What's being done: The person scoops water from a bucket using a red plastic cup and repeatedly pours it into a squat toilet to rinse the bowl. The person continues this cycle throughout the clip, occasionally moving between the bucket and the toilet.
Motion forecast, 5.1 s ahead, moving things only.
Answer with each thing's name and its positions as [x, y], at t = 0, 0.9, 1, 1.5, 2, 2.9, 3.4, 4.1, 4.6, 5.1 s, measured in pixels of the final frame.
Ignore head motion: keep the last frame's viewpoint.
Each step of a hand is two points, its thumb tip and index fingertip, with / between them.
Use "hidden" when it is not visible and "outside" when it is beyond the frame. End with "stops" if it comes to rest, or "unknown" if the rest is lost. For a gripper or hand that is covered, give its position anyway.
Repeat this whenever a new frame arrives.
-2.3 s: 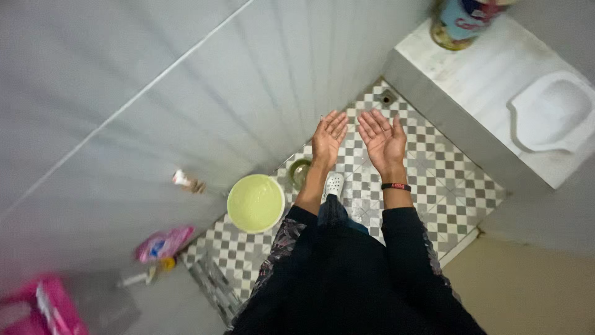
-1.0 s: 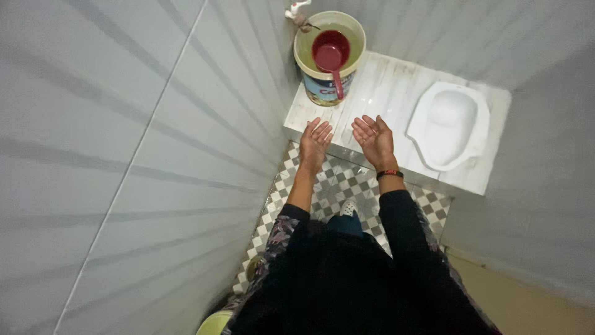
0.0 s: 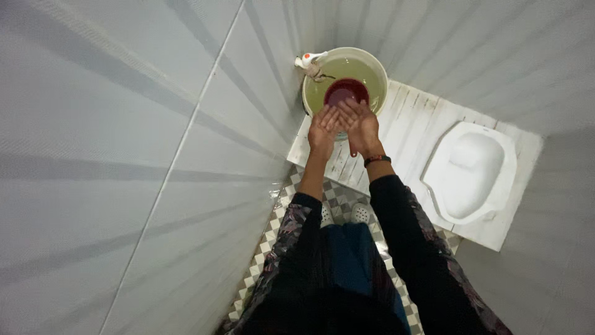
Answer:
red plastic water dipper: [346, 95] [346, 95] [346, 95] [361, 100] [352, 77] [339, 87] [367, 53] [374, 23] [379, 20] [362, 27]
left hand: [315, 113]/[328, 105] [309, 98]/[312, 94] [312, 100]/[316, 95] [326, 112]/[329, 111] [328, 114]/[329, 109] [329, 109]/[330, 104] [342, 103]/[341, 98] [338, 99]/[339, 94] [330, 81]/[332, 75] [322, 85]/[326, 81]
right hand: [362, 102]/[347, 100] [334, 49]/[321, 42] [342, 59]/[334, 52] [352, 120]/[358, 124] [354, 110]/[359, 101] [348, 95]/[349, 104] [377, 66]/[376, 75] [371, 28]/[381, 9] [371, 33]/[372, 22] [368, 30]/[360, 24]

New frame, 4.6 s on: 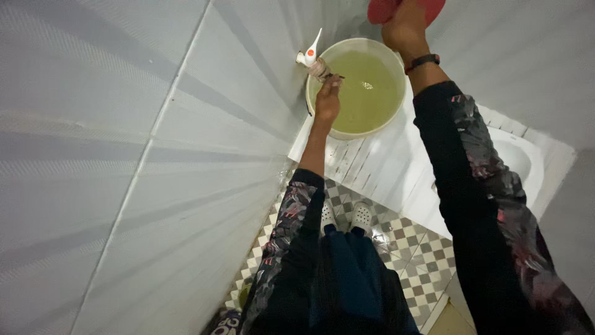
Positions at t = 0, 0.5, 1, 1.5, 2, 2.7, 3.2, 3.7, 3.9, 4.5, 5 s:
red plastic water dipper: [402, 7] [379, 16] [373, 44] [368, 68] [350, 110] [353, 126] [331, 140] [350, 134] [364, 142] [471, 118] [488, 95]
left hand: [336, 81]/[339, 74] [326, 86]/[331, 80] [331, 97]/[337, 91] [333, 124]/[335, 115] [318, 135]/[321, 128] [317, 139]/[321, 131] [300, 152]/[302, 144] [311, 161]/[314, 153] [323, 158]/[326, 150] [368, 150]/[371, 140] [377, 149]/[384, 141]
right hand: [390, 25]/[393, 12] [386, 23]/[377, 15] [398, 39]/[395, 35] [375, 116]/[373, 103] [362, 116]/[359, 102] [378, 143]/[387, 158] [337, 147]/[337, 135] [364, 152]/[367, 151] [383, 161]/[388, 176] [473, 141]/[474, 138] [478, 129]/[488, 126]

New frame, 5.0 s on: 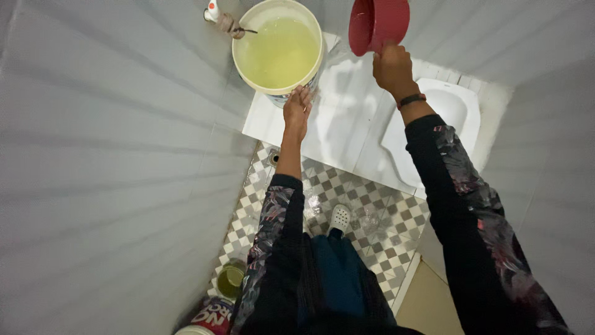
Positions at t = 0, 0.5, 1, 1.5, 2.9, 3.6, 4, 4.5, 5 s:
red plastic water dipper: [379, 23] [372, 26] [361, 27] [346, 17] [273, 49] [276, 19] [318, 0] [367, 23] [399, 37]
left hand: [293, 92]/[302, 86] [290, 101]/[297, 93] [287, 108]/[295, 101] [272, 107]/[279, 102] [252, 79]/[262, 75] [273, 71]/[282, 67] [319, 37]/[329, 36] [371, 55]/[376, 49] [400, 62]/[404, 60]
right hand: [376, 56]/[384, 52] [372, 65]/[378, 55] [375, 72]/[377, 62] [347, 69]/[351, 56] [287, 77]/[288, 69] [291, 37]/[296, 54] [339, 19]/[331, 36] [374, 52]/[370, 56] [407, 58]/[401, 67]

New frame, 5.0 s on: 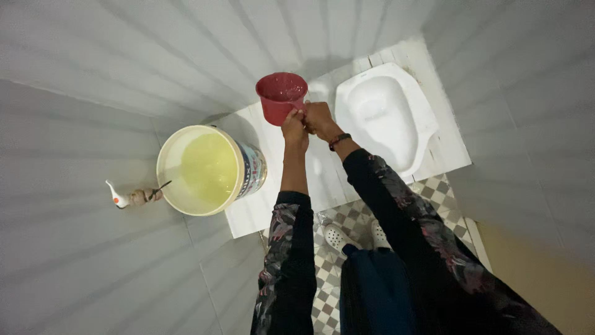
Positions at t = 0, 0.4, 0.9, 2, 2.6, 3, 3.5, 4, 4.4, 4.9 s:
red plastic water dipper: [282, 97] [305, 84] [340, 59] outside [388, 24] [343, 80] [270, 146] [191, 179] [190, 173] [198, 164]
left hand: [299, 112]/[301, 108] [324, 99]/[328, 97] [363, 80]/[366, 78] [459, 36]/[454, 12] [422, 96]/[414, 76] [384, 143]/[377, 126] [304, 191]/[299, 172] [223, 217]/[222, 203] [214, 207]/[217, 196] [209, 188]/[214, 182]
right hand: [302, 107]/[303, 118] [331, 90]/[329, 103] [368, 76]/[364, 82] [457, 34]/[454, 36] [423, 78]/[413, 96] [386, 123]/[372, 140] [308, 175]/[298, 188] [219, 224]/[217, 212] [212, 207]/[209, 195] [217, 185]/[222, 178]

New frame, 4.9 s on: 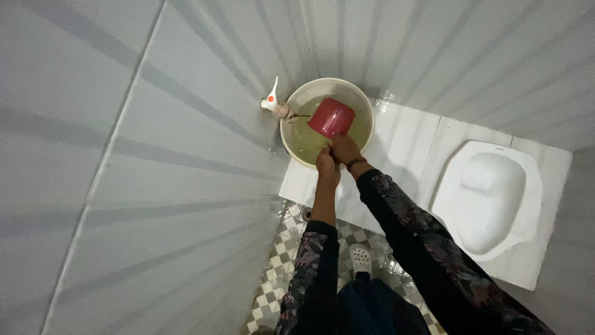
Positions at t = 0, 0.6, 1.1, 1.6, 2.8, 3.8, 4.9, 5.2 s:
red plastic water dipper: [331, 118] [324, 124] [321, 120] [345, 104] [511, 233] outside outside outside
left hand: [325, 145]/[335, 143] [324, 145]/[326, 144] [325, 140]/[331, 135] [342, 137]/[350, 131] [499, 251]/[502, 247] outside outside outside
right hand: [329, 146]/[336, 144] [333, 156]/[334, 148] [330, 131]/[334, 142] [359, 131]/[356, 140] [517, 268]/[513, 272] outside outside outside

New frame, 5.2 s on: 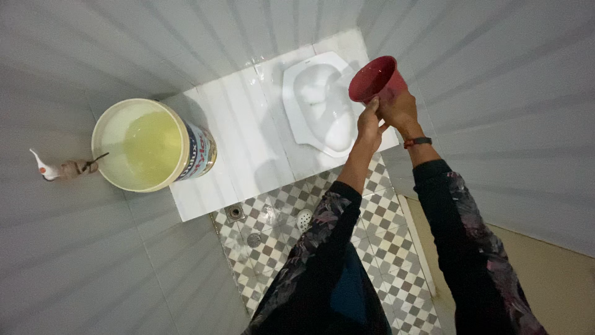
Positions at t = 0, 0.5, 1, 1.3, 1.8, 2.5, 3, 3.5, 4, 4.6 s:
red plastic water dipper: [377, 81] [391, 54] [381, 21] [401, 61] [389, 106] [234, 136] [127, 146] [132, 135] [149, 144] [112, 137]
left hand: [375, 100]/[381, 96] [369, 94]/[378, 84] [372, 94]/[383, 78] [373, 103]/[386, 95] [340, 149]/[365, 135] [231, 193]/[248, 167] [145, 193]/[154, 170] [153, 160]/[158, 151] [160, 160]/[165, 151] [141, 152]/[143, 144]
right hand: [377, 97]/[381, 95] [376, 92]/[384, 96] [382, 95]/[386, 69] [397, 95]/[390, 98] [389, 155]/[384, 145] [273, 180]/[271, 168] [160, 167]/[150, 153] [157, 160]/[162, 150] [176, 159]/[184, 156] [124, 142]/[143, 155]

